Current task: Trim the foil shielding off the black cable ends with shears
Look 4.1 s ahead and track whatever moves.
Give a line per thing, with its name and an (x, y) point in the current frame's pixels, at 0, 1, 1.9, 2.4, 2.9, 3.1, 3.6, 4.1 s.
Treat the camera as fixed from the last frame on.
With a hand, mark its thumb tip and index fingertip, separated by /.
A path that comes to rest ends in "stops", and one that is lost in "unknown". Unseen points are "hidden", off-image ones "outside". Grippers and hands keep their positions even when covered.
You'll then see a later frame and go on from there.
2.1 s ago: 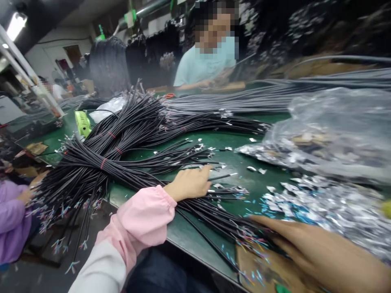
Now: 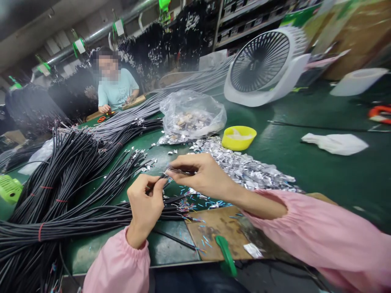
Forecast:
small black shears: (185, 171) (186, 174) (176, 176) (180, 177) (182, 180) (179, 185) (180, 183) (185, 188)
black cable with foil-wrapped end: (159, 179) (153, 176) (160, 185) (158, 185) (161, 185) (163, 186) (164, 183) (168, 189)
left hand: (162, 178)/(162, 183) (157, 173)/(160, 182) (164, 187)/(162, 195) (162, 184)/(163, 189) (165, 187)/(164, 192) (165, 190)/(165, 192) (166, 186)/(168, 195) (172, 191)/(171, 195)
right hand: (169, 172)/(169, 176) (167, 169)/(162, 169) (157, 184)/(170, 189) (176, 177)/(165, 176) (181, 180)/(166, 177) (180, 181)/(166, 182) (182, 182)/(170, 177) (189, 187)/(172, 185)

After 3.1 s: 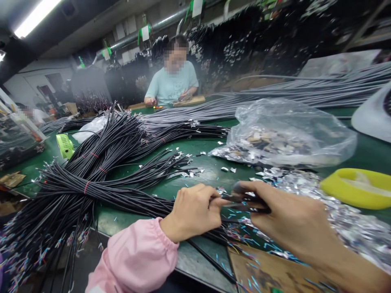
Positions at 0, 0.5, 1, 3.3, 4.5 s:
small black shears: (252, 204) (254, 202) (265, 211) hidden (240, 211)
left hand: (220, 200)/(218, 203) (222, 198)/(220, 208) (229, 205)/(222, 209) (227, 201)/(227, 206) (219, 185)/(218, 206)
right hand: (255, 200)/(230, 193) (256, 202)/(241, 190) (273, 212)/(240, 199) unknown

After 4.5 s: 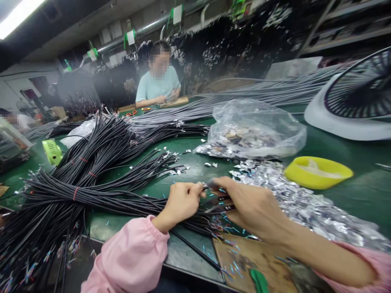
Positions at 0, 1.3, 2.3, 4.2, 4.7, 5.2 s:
small black shears: (220, 203) (242, 209) (247, 199) (255, 207) (250, 200) (248, 201)
black cable with foil-wrapped end: (200, 188) (208, 192) (207, 190) (213, 196) (209, 193) (212, 190)
left hand: (202, 181)/(202, 201) (209, 191)/(213, 208) (222, 191)/(217, 198) unknown
right hand: (233, 195)/(210, 188) (246, 199)/(224, 200) (220, 190)/(214, 193) (233, 201)/(220, 197) (238, 198)/(219, 194) (243, 198)/(220, 194)

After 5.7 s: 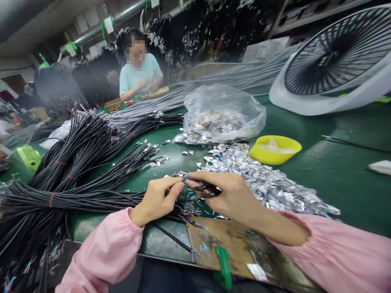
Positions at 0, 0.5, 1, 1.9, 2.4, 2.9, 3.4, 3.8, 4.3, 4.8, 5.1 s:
small black shears: (208, 190) (207, 190) (208, 190) (207, 190) (207, 190) (205, 192) (203, 192) (200, 198) (198, 176) (189, 168) (197, 169)
black cable with foil-wrapped end: (176, 181) (176, 183) (177, 183) (176, 184) (177, 184) (178, 187) (179, 188) (183, 194) (169, 179) (161, 182) (160, 183)
left hand: (183, 184)/(190, 186) (183, 186)/(190, 187) (183, 187)/(190, 188) (183, 186)/(189, 187) (183, 186)/(189, 187) (185, 188)/(193, 193) (185, 190)/(192, 191) (186, 194)/(190, 204) (178, 179)/(180, 188) (171, 182)/(170, 186) (164, 179)/(170, 184)
right hand: (195, 182)/(183, 182) (196, 181)/(183, 182) (196, 181)/(184, 183) (197, 181)/(183, 183) (196, 181)/(185, 183) (198, 188)/(188, 189) (197, 186)/(191, 191) (202, 195)/(195, 199) (180, 174)/(183, 183) (164, 176)/(178, 179) (171, 170)/(181, 182)

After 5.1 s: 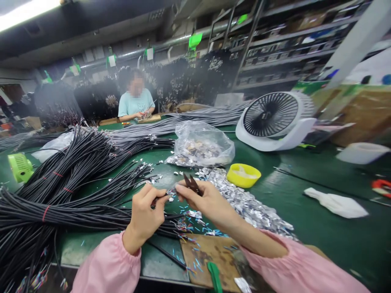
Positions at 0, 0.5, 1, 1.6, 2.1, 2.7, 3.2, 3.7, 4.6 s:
small black shears: (192, 186) (190, 193) (191, 205) (197, 196) (196, 197) (195, 198) (194, 202) (197, 200) (191, 185)
left hand: (164, 194)/(169, 199) (163, 196)/(166, 202) (167, 199)/(171, 204) (163, 195)/(167, 179) (171, 198)/(175, 188) (163, 195)/(163, 197) (162, 197)/(164, 198) (165, 195)/(164, 199) (172, 197)/(174, 204)
right hand: (172, 185)/(179, 197) (174, 193)/(178, 202) (182, 199)/(172, 201) (179, 190)/(172, 188) (177, 194)/(176, 202) (177, 193)/(168, 190) (175, 194)/(165, 199) (177, 193)/(168, 194) (176, 191)/(178, 200)

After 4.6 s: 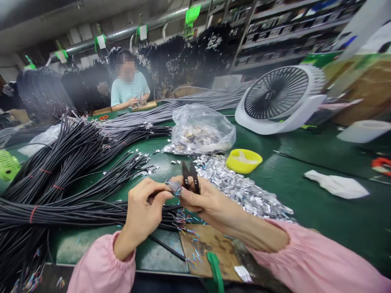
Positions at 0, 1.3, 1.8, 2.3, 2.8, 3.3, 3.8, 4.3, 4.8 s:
small black shears: (191, 178) (178, 182) (248, 149) (254, 152) (191, 177) (210, 164) (199, 191) (190, 181) (199, 193)
left hand: (169, 191)/(171, 198) (174, 184)/(162, 203) (169, 186)/(164, 200) (173, 187)/(170, 200) (172, 186)/(165, 203) (172, 186)/(166, 204) (172, 190)/(166, 199) (163, 192)/(159, 200) (158, 188)/(154, 197)
right hand: (174, 187)/(176, 195) (174, 183)/(172, 182) (240, 149)/(250, 149) (234, 135)/(260, 154) (166, 179)/(182, 186) (189, 167)/(191, 172) (176, 184)/(175, 189) (175, 181)/(171, 183) (176, 186)/(163, 191)

